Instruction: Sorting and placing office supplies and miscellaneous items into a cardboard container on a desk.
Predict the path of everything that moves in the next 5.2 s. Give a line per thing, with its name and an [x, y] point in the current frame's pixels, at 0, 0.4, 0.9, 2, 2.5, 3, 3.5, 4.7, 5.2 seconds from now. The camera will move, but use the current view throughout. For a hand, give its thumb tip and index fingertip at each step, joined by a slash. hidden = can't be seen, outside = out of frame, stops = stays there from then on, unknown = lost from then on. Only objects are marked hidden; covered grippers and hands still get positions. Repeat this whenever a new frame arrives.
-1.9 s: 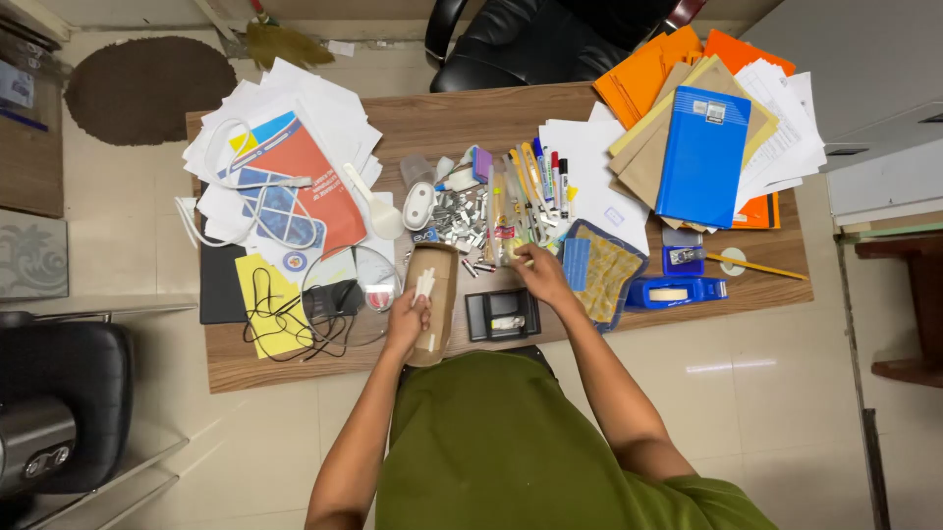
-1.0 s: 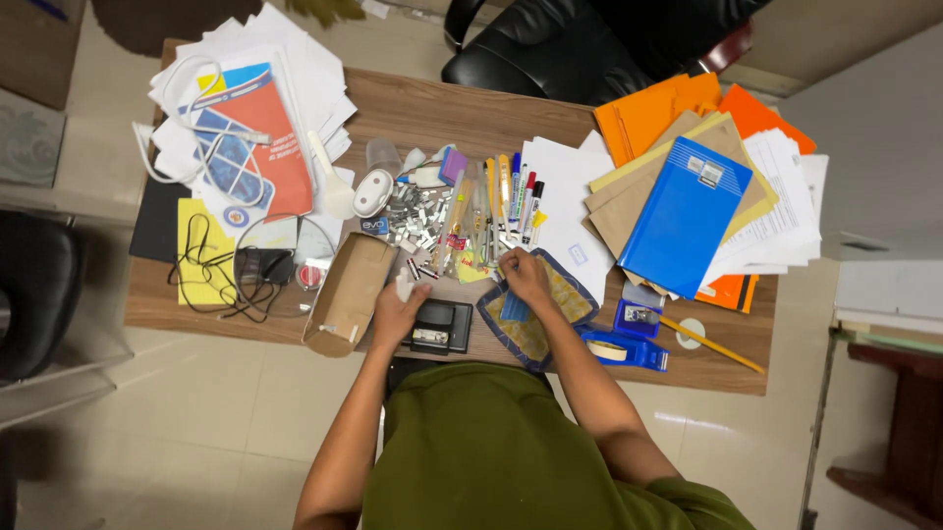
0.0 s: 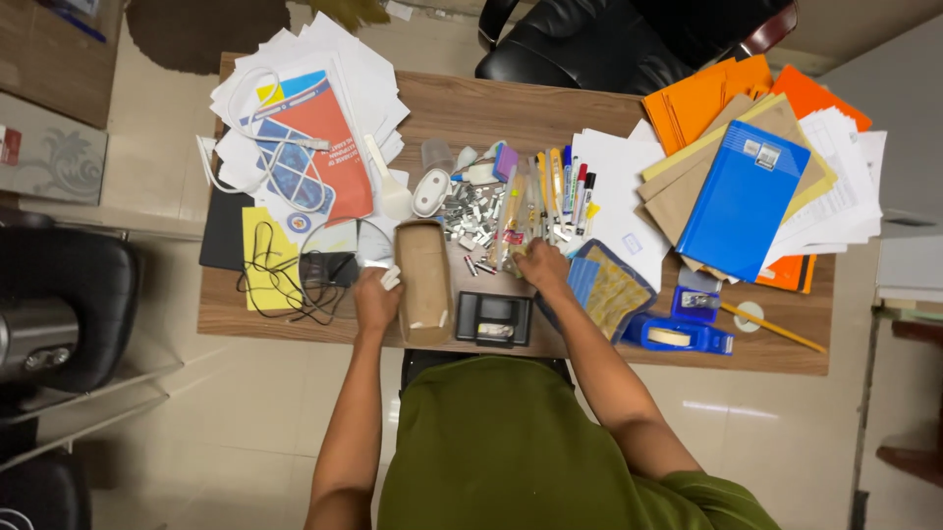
brown cardboard box: [423, 283] [430, 278] [438, 257] [426, 275] stops
bunch of white chalk pieces: [389, 278] [398, 270] [450, 284] [520, 279] [506, 280] [465, 269] [454, 259] [471, 250] [505, 266]
left hand: [398, 283]/[389, 274] [414, 272]/[402, 267] [463, 292]/[452, 286] [529, 293]/[522, 284] [512, 283]/[516, 280] [455, 262]/[470, 258] [443, 258]/[461, 249] [452, 245]/[463, 232] [487, 275]/[489, 258]
right hand: [514, 256]/[530, 253] [532, 256]/[541, 253] [538, 259]/[570, 255] [531, 268]/[524, 268] [514, 260]/[518, 265] [463, 250]/[471, 252] [431, 260]/[452, 240] [457, 250]/[460, 256] [495, 267]/[498, 267]

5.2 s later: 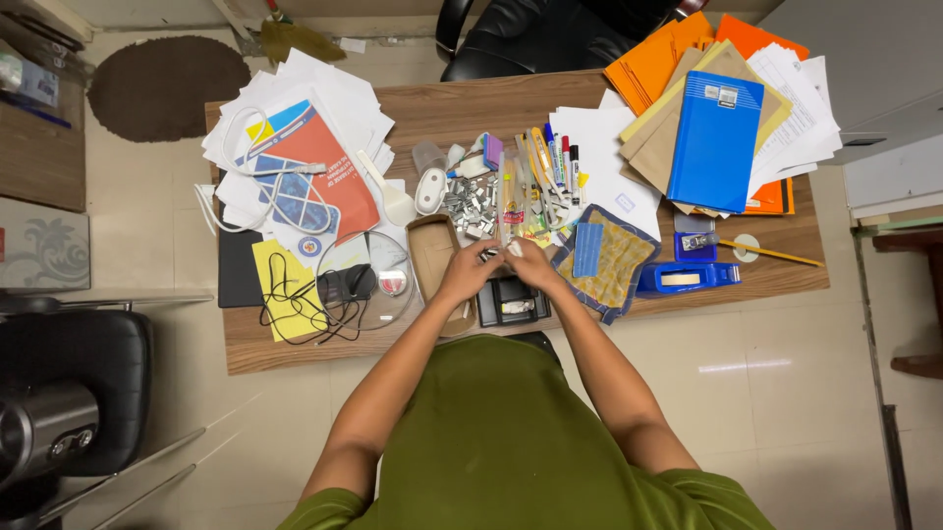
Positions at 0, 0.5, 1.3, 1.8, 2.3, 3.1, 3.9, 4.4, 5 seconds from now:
brown cardboard box: [435, 258] [435, 258] [435, 258] [435, 258] [435, 258] [435, 258] [435, 258] [435, 258] [436, 293]
bunch of white chalk pieces: [513, 249] [570, 263] [586, 207] hidden hidden hidden [533, 230] [525, 232] [478, 272]
blue-capped marker: [553, 152] [553, 152] [553, 152] [553, 152] [598, 178] [576, 177] stops
clear packet with pink label: [510, 199] [510, 199] [497, 201] [505, 204] [488, 209] stops
white oval plastic device: [430, 190] [430, 190] [430, 190] [430, 190] [430, 190] [430, 190] [404, 194] [423, 189] [420, 192]
left hand: [501, 257]/[498, 241] [523, 254]/[520, 242] [524, 246]/[508, 235] [554, 238]/[553, 204] [527, 249]/[519, 218] [517, 248]/[519, 232] [403, 209]/[407, 197] [432, 213]/[429, 196] [409, 248]/[422, 230]
right hand: [503, 251]/[505, 252] [559, 265]/[562, 269] [573, 213]/[578, 212] [551, 203]/[550, 178] [574, 208]/[577, 194] [550, 244]/[537, 220] [526, 238]/[532, 223] [515, 236]/[522, 226] [459, 275]/[469, 264]

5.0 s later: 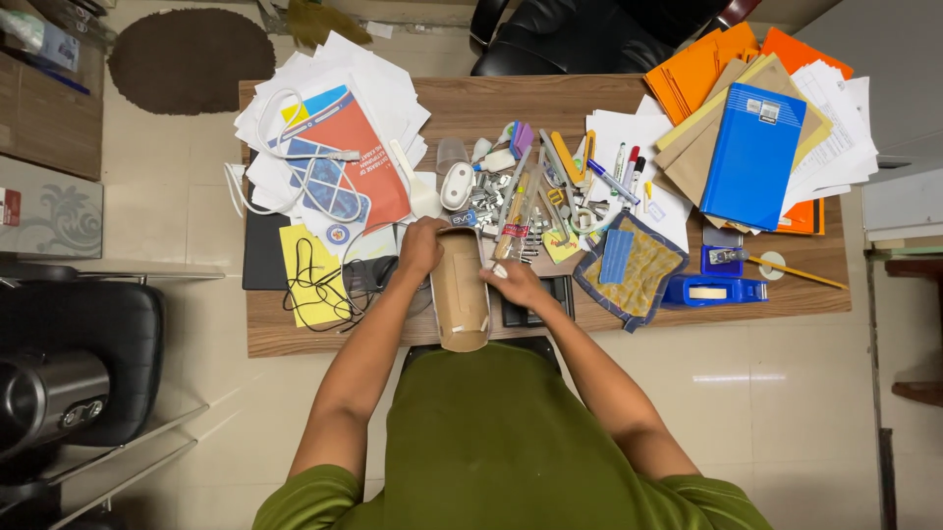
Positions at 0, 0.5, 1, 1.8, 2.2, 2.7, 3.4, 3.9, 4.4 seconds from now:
brown cardboard box: [460, 289] [461, 291] [460, 283] [470, 262] [466, 266] [461, 274] stops
bunch of white chalk pieces: [500, 271] [495, 222] [506, 224] hidden hidden hidden hidden hidden hidden
left hand: [433, 242]/[447, 225] [441, 268]/[442, 228] [437, 262]/[431, 236] [443, 248]/[439, 215] [436, 253]/[432, 221] [432, 258]/[427, 230] [433, 266]/[422, 243] stops
right hand: [482, 272]/[491, 262] [495, 232]/[491, 213] [491, 225]/[502, 224] [454, 300]/[452, 297] [464, 304]/[464, 301] [471, 307]/[469, 299] [472, 310]/[474, 309] [469, 306]/[464, 308] [467, 331]/[460, 319]

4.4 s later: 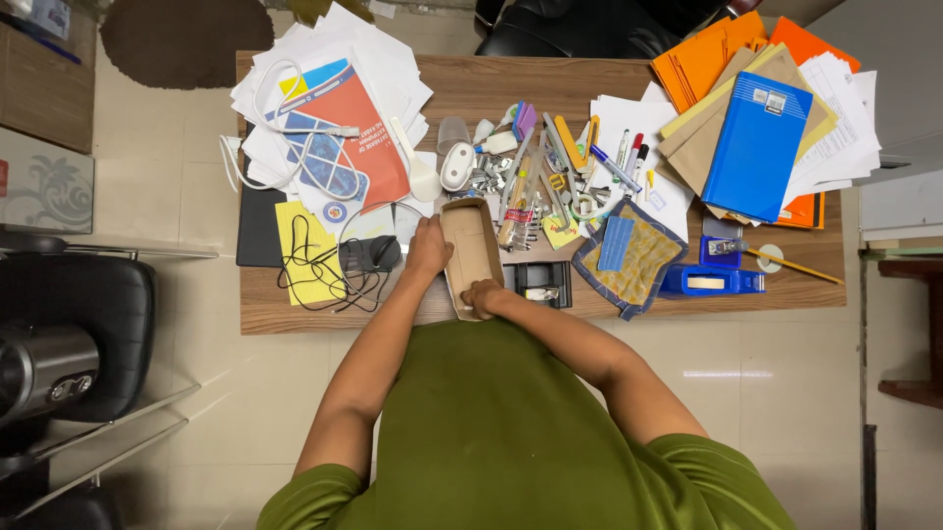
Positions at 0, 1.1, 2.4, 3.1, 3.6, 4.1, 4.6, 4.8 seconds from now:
brown cardboard box: [471, 256] [474, 259] [473, 258] [476, 255] [501, 242] stops
bunch of white chalk pieces: hidden hidden hidden [483, 272] [532, 223] [595, 224] [569, 232] hidden
left hand: [449, 245]/[438, 223] [449, 247]/[437, 220] [450, 247]/[437, 223] [454, 228]/[445, 204] [510, 214]/[525, 220] [552, 231]/[562, 220] [547, 246]/[546, 243] [543, 243]/[549, 236]
right hand: [475, 314]/[467, 301] [460, 315]/[457, 302] [461, 313]/[459, 312] [477, 258]/[468, 255] [531, 223]/[530, 219] [596, 212]/[595, 207] [561, 232]/[560, 229] [571, 235]/[571, 220]

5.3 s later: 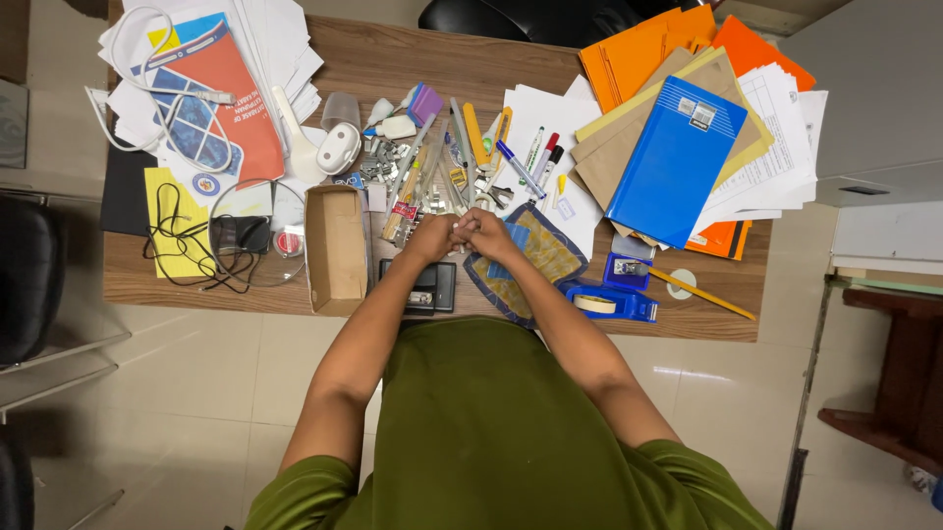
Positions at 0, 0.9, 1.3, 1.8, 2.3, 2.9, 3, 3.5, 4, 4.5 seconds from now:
brown cardboard box: [337, 247] [337, 247] [337, 247] [337, 247] [346, 233] [361, 227] [365, 227] [402, 207] [426, 182] [394, 191]
translucent glue stick: hidden hidden hidden hidden hidden hidden hidden [536, 169] [426, 179] [380, 177]
left hand: [463, 237]/[463, 229] [447, 242]/[448, 229] [432, 236]/[434, 229] [426, 260]/[431, 250] [350, 231]/[322, 185] [342, 225]/[332, 194] [342, 223]/[333, 194] [376, 241]/[398, 213] [411, 192]/[426, 184] [378, 192]/[395, 186]
right hand: [456, 229]/[460, 228] [453, 230]/[455, 225] [479, 227]/[479, 225] [483, 233]/[486, 228] [484, 234]/[485, 231] [500, 167]/[514, 156] [494, 172]/[513, 157] [546, 184]/[547, 182] [465, 223]/[459, 197] [398, 235]/[387, 216]

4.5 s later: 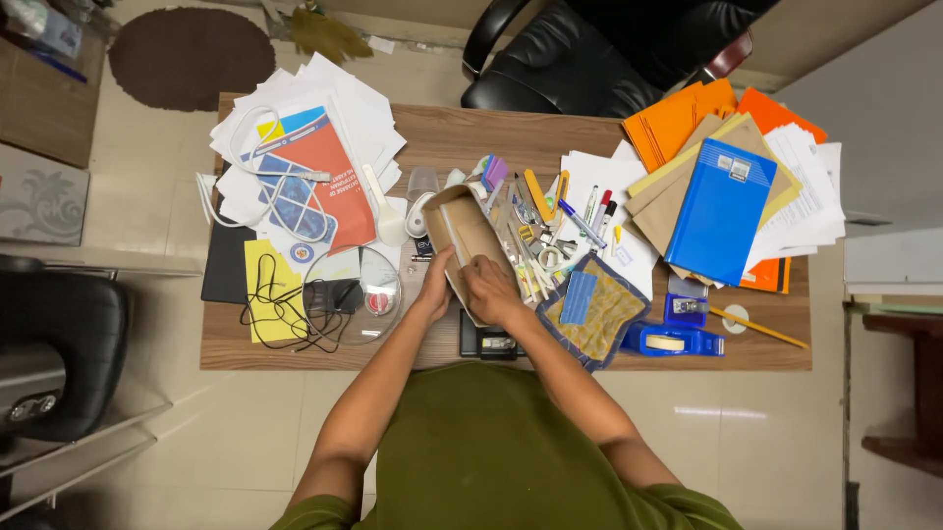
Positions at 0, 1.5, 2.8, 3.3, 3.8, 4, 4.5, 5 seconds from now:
brown cardboard box: [467, 247] [436, 271] [437, 269] [441, 272] [450, 263] [454, 256] [456, 262] [436, 270]
translucent glue stick: [454, 236] [418, 275] [420, 278] [426, 283] [432, 274] [439, 268] [436, 271] [417, 276]
translucent glue stick: hidden hidden [481, 207] [494, 193] [501, 196] [477, 213] [451, 270] [430, 276]
left hand: [448, 249]/[457, 242] [415, 260]/[413, 246] [411, 261]/[404, 250] [413, 267]/[401, 256] [424, 257]/[416, 248] [430, 245]/[423, 238] [430, 243]/[431, 233] [412, 252]/[408, 244]
right hand: [472, 287]/[461, 270] [534, 237]/[545, 225] [486, 231]/[491, 225] [468, 231]/[476, 222] [499, 223]/[509, 212] [486, 259]/[489, 237] [476, 265]/[479, 263] [525, 245]/[531, 248]

